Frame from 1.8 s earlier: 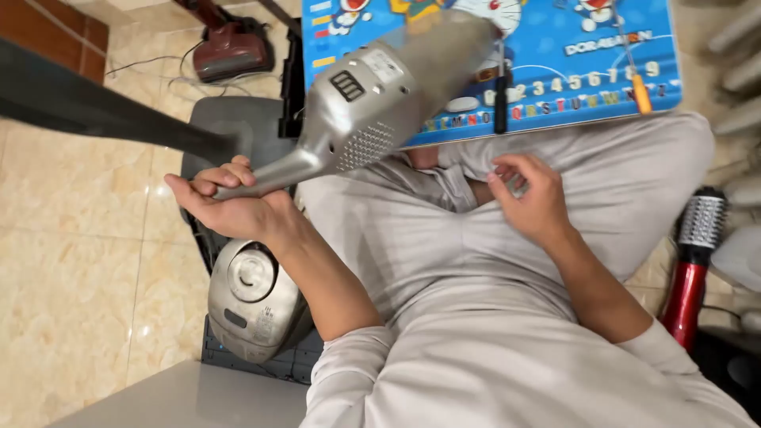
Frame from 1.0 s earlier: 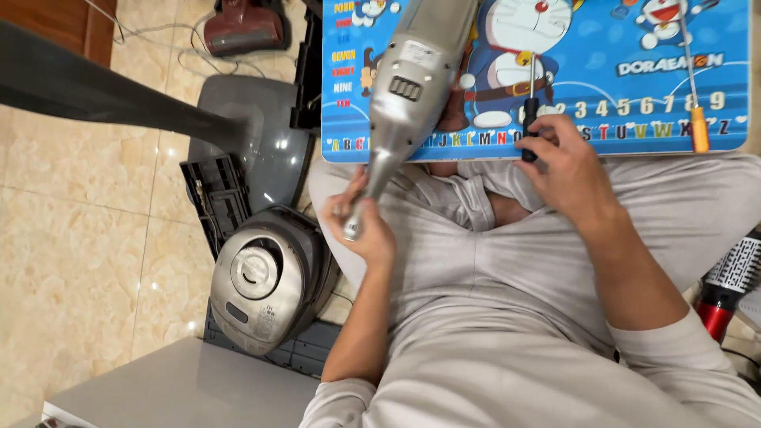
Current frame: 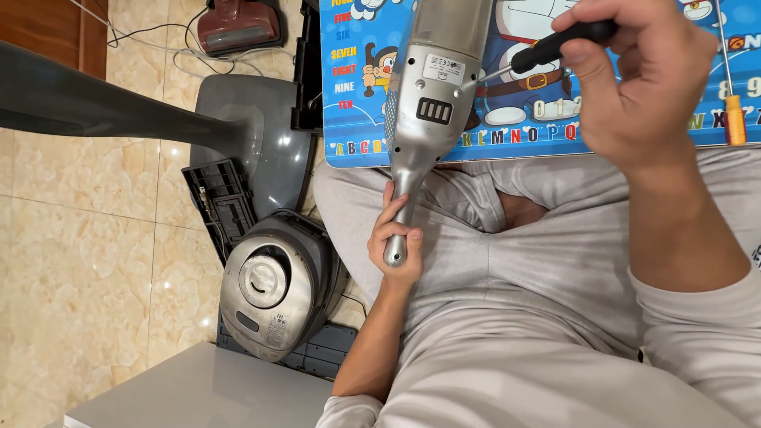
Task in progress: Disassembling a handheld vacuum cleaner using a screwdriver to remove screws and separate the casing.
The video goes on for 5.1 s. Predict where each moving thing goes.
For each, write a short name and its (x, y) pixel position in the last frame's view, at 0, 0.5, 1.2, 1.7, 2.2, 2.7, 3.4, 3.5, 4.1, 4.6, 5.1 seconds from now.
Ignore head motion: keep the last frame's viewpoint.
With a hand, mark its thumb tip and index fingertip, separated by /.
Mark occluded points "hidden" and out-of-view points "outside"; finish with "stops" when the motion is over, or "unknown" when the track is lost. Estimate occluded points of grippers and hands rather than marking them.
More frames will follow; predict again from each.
silver and red handheld vacuum cleaner: (434, 86) (435, 79) (417, 81) (418, 89) (426, 89) (437, 90) (470, 91) (465, 90) (465, 88) (463, 86) (458, 82)
black-handled screwdriver: (547, 50) (552, 39) (620, 48) (515, 35) (520, 30) (514, 55) (543, 91) (543, 86) (559, 90) (556, 86) (555, 78)
left hand: (422, 228)/(409, 231) (415, 231)/(405, 227) (433, 199)/(439, 181) (444, 199)/(441, 200) (448, 202)/(446, 200) (455, 202)/(448, 189) (464, 205)/(456, 179) (463, 208)/(458, 184) (465, 209)/(458, 199) (463, 207)/(456, 199) (463, 204)/(453, 194)
right hand: (564, 35)/(583, 13) (554, 42)/(584, 19) (692, 67)/(653, 64) (537, 30)/(563, 4) (538, 20)/outside (542, 50)/(548, 38) (559, 108)/(559, 86) (554, 100)/(550, 86) (567, 47)/(535, 87) (565, 70)/(561, 78) (563, 83)/(575, 45)

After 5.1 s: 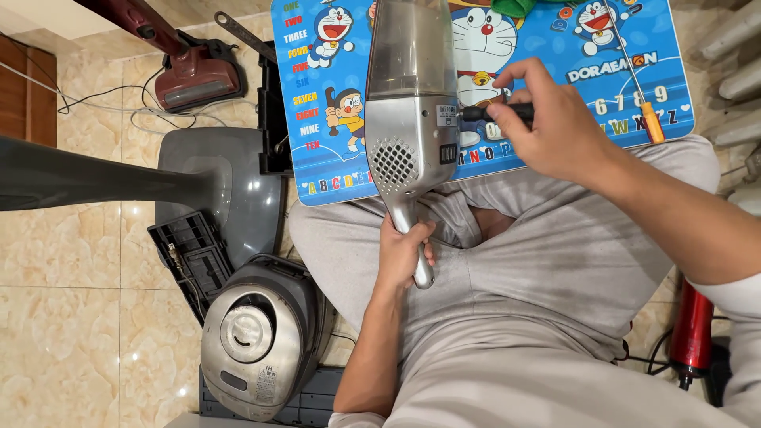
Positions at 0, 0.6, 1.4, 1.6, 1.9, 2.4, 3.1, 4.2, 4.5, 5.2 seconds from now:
silver and red handheld vacuum cleaner: (411, 117) (412, 119) (410, 117) (401, 117) (396, 97) (399, 95) (405, 97) (389, 88) (390, 72) (399, 71)
black-handled screwdriver: (487, 113) (493, 114) (492, 126) (472, 120) (460, 82) (461, 74) (479, 85) (481, 97) (478, 85) (476, 86)
left hand: (428, 226)/(418, 217) (429, 226)/(421, 216) (449, 205)/(365, 161) (446, 175)/(370, 121) (418, 138)/(358, 102) (426, 133)/(361, 102) (445, 136)/(375, 101) (463, 129)/(401, 80) (462, 118)/(396, 70) (466, 112)/(402, 68)
right hand: (497, 115)/(503, 84) (485, 133)/(504, 87) (490, 132)/(498, 119) (473, 127)/(481, 121) (445, 88)/(464, 64) (466, 84)/(470, 48) (496, 68)/(494, 109) (480, 84)/(503, 65) (489, 74)/(512, 52) (502, 74)/(512, 59)

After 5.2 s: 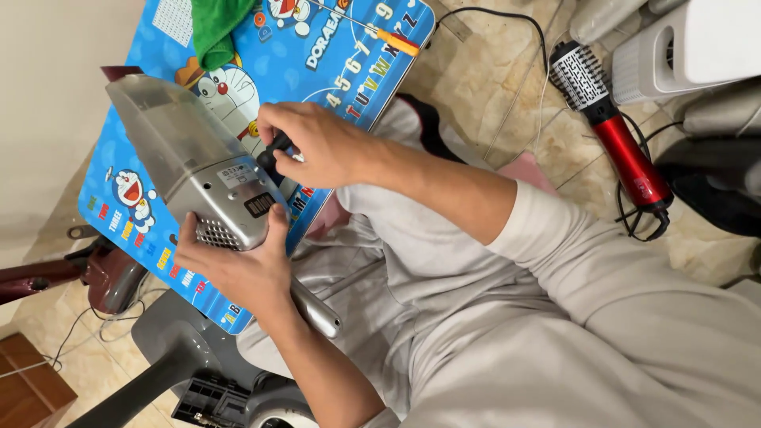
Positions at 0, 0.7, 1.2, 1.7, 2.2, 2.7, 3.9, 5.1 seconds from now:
silver and red handheld vacuum cleaner: (208, 184) (207, 180) (199, 177) (203, 178) (215, 186) (215, 186) (306, 140) (306, 140)
black-handled screwdriver: (275, 150) (264, 163) (231, 137) stops
blue Doraemon lap table: (250, 107) (250, 107) (267, 115) (281, 122) (293, 128) (284, 109) (315, 155) (269, 143)
left hand: (280, 196)/(191, 213) (273, 199)/(190, 214) (260, 198)/(174, 212) (238, 209)/(169, 216) (234, 226)/(178, 224) (235, 223)/(185, 227) (185, 285)/(206, 287) (192, 308)/(223, 315)
right hand: (271, 148)/(262, 133) (253, 144)/(266, 129) unknown

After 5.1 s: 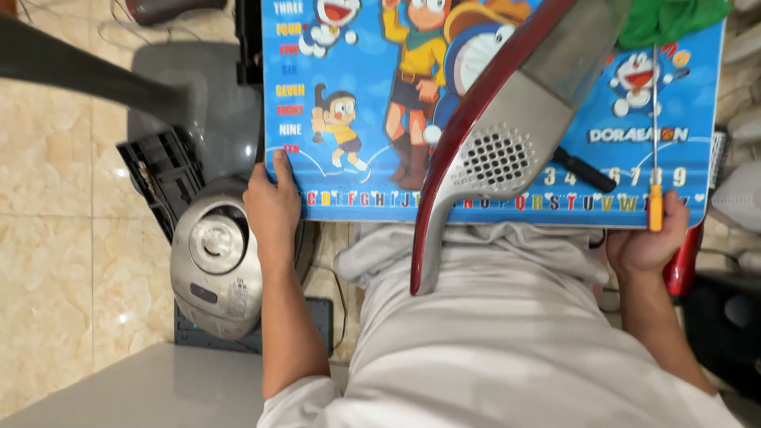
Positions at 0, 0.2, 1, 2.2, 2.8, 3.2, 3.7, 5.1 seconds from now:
silver and red handheld vacuum cleaner: (505, 119) (505, 119) (506, 120) (475, 77) (472, 82) (470, 82) (491, 86) (493, 96)
black-handled screwdriver: (580, 169) (580, 169) (580, 169) (595, 117) (598, 97) (603, 98) (732, 78) (590, 78)
blue Doraemon lap table: (487, 95) (502, 99) (527, 92) stops
left hand: (278, 153)/(285, 179) (274, 148)/(281, 173) (530, 218)/(500, 109) (505, 149)/(461, 52) (497, 143)/(446, 55) (504, 144)/(449, 57) (517, 147)/(482, 58) (532, 155)/(499, 61)
right hand: (675, 195)/(662, 167) (670, 198)/(655, 175) (698, 206)/(736, 194) (588, 124)/(607, 101) (578, 116)/(616, 56) (598, 105)/(631, 69) outside (611, 61)/(634, 64)

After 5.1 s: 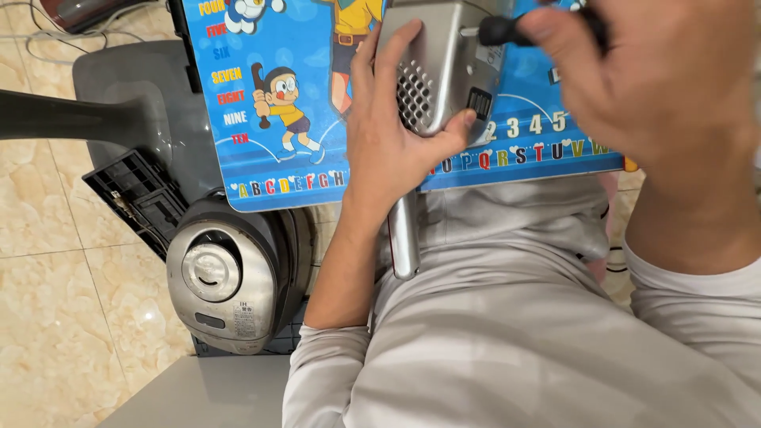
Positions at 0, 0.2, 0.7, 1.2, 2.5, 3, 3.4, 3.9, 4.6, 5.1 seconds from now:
silver and red handheld vacuum cleaner: (442, 59) (447, 58) (448, 53) (446, 54) (458, 48) (461, 47) (458, 44) (453, 41) stops
black-handled screwdriver: (517, 31) (511, 30) (527, 27) (536, 39) (523, 67) (530, 73) (537, 69) (554, 65) (560, 58) (547, 48)
left hand: (474, 124)/(416, 30) (478, 124)/(418, 28) (488, 123)/(422, 29) (490, 125)/(442, 28) (488, 143)/(458, 40) (486, 139)/(462, 39) (488, 138)/(461, 34) (489, 135)/(452, 34) (489, 134)/(450, 27) (485, 126)/(439, 29)
right hand: (533, 9)/(557, 10) (524, 20)/(527, 6) (541, 17)/(535, 6) (557, 53)/(563, 71) (533, 74)/(541, 40) (545, 80)/(547, 53) (563, 73)/(544, 81) (574, 52)/(569, 53) (566, 77)/(582, 53) (561, 73)/(570, 40)

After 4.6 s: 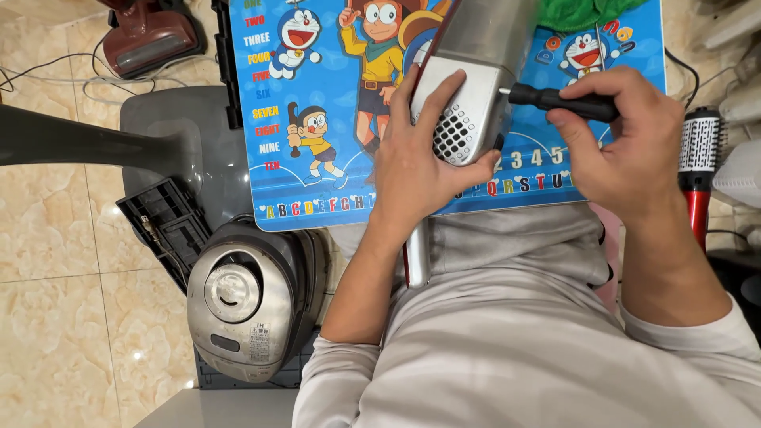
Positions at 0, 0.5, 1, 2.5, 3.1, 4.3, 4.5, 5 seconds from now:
silver and red handheld vacuum cleaner: (464, 83) (461, 87) (462, 90) (466, 94) (464, 93) (483, 94) (490, 96) (489, 97)
black-handled screwdriver: (554, 101) (542, 93) (548, 90) (556, 99) (547, 97) (575, 108) (568, 117) (565, 115)
left hand: (495, 163)/(460, 75) (492, 157)/(452, 76) (494, 156)/(452, 77) (496, 158)/(457, 78) (495, 157)/(454, 79) (514, 157)/(490, 80) (515, 158)/(501, 85) (514, 157)/(500, 85)
right hand: (560, 116)/(572, 97) (555, 113)/(561, 87) (552, 110)/(569, 73) (541, 118)/(570, 83) (545, 104)/(561, 84) (567, 129)/(585, 96) (583, 112)/(579, 93) (573, 119)/(573, 103)

